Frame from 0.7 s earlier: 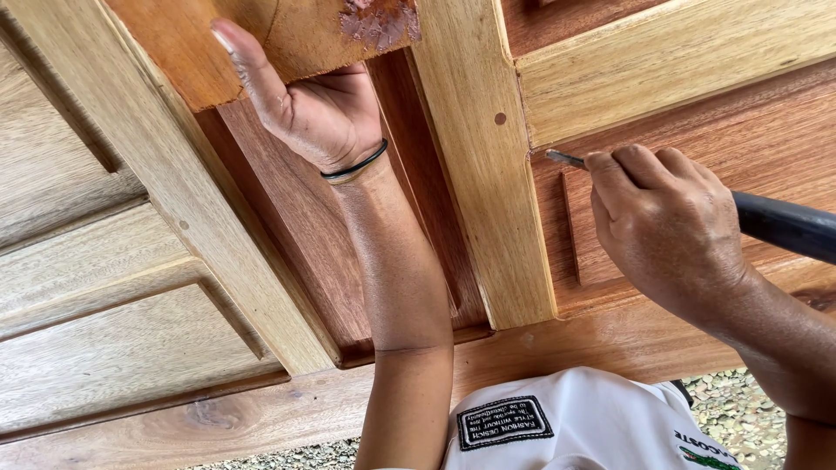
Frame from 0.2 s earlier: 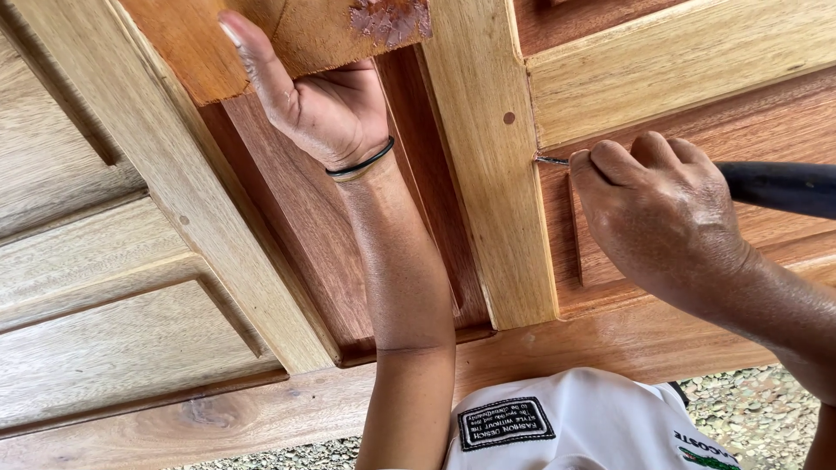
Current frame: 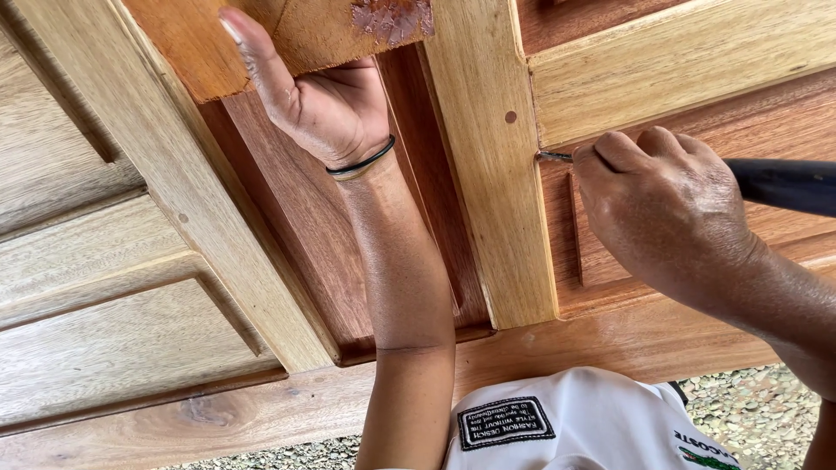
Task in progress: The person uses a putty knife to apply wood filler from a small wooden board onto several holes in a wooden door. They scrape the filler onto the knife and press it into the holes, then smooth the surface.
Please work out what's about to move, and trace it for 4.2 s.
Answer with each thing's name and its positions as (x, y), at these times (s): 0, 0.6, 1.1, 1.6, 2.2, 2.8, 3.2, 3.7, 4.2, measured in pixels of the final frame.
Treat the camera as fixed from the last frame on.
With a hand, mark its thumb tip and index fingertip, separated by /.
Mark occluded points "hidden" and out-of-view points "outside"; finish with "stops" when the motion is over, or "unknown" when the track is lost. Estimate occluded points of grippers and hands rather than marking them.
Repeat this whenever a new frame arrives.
left hand: (231, 35)/outside (231, 26)/outside (233, 30)/outside (243, 34)/outside (252, 34)/outside (249, 36)/outside (237, 30)/outside stops
right hand: (612, 176)/(604, 185) (588, 217)/(576, 183) (557, 213)/(564, 199) (548, 200)/(554, 191) (543, 206)/(540, 199) (568, 206)/(569, 199) (582, 191)/(569, 189) (587, 187)/(574, 180) (604, 186)/(587, 194)

